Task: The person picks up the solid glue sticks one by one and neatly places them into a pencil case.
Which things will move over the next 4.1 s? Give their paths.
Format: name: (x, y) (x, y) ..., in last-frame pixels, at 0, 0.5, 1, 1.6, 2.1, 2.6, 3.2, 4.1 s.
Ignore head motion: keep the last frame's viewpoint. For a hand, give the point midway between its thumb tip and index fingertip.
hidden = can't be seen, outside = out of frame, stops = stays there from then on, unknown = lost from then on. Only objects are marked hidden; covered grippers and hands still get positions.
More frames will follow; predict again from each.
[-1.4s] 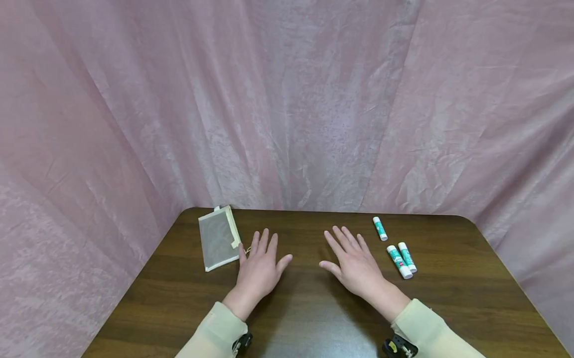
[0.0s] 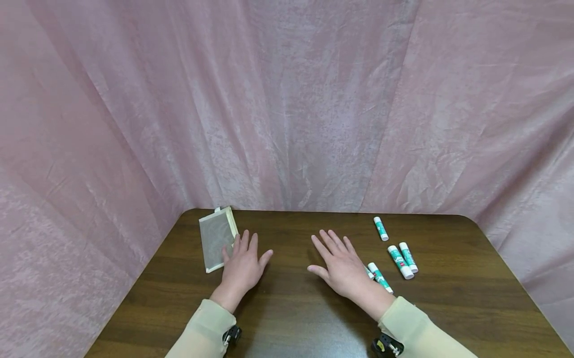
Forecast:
mesh pencil case with cream zipper: (219, 239) (219, 239) (219, 239) (220, 240) (221, 240) (223, 241) (228, 241) (242, 242)
left hand: (261, 242) (253, 242) (248, 243) (247, 245) (247, 250) (249, 251) (254, 253) (266, 257)

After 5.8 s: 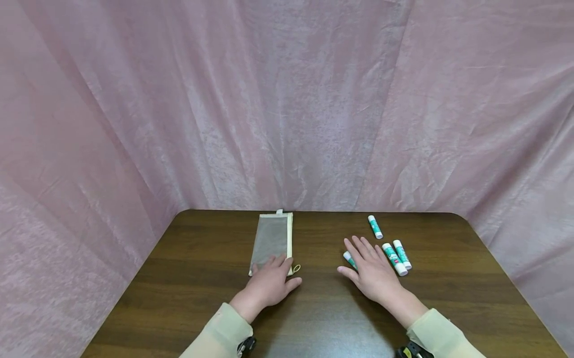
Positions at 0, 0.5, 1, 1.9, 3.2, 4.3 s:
mesh pencil case with cream zipper: (273, 243) (280, 243) (288, 243) stops
left hand: (294, 268) (301, 270) (307, 272) (304, 255) (301, 256) (295, 255)

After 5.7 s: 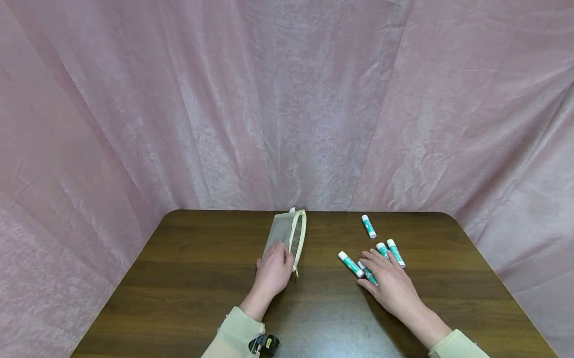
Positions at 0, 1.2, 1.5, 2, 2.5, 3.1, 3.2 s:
green and white glue stick: (351, 265) (351, 265) (347, 260) (343, 257) (340, 255) (337, 246) (335, 244)
right hand: (356, 270) (351, 270) (351, 270) (348, 262) (346, 256) (342, 245) (340, 242)

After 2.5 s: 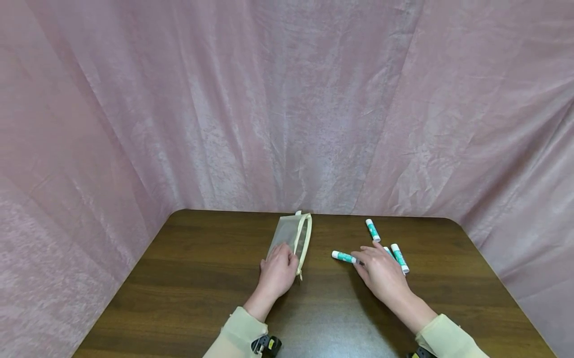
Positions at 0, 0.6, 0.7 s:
green and white glue stick: (344, 258) (341, 249) (339, 246)
right hand: (350, 259) (347, 247) (345, 244)

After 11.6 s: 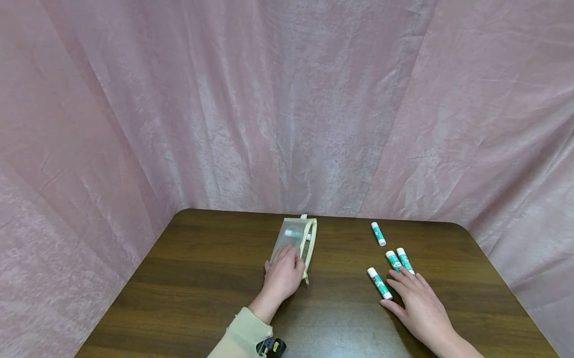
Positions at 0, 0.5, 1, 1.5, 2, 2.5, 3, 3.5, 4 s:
green and white glue stick: (379, 283) (379, 283) (379, 283) (381, 283) (380, 280) (379, 277) (374, 274) (364, 265) (353, 257)
right hand: (381, 290) (381, 292) (382, 292) (383, 291) (383, 290) (382, 287) (378, 281) (368, 272) (357, 262)

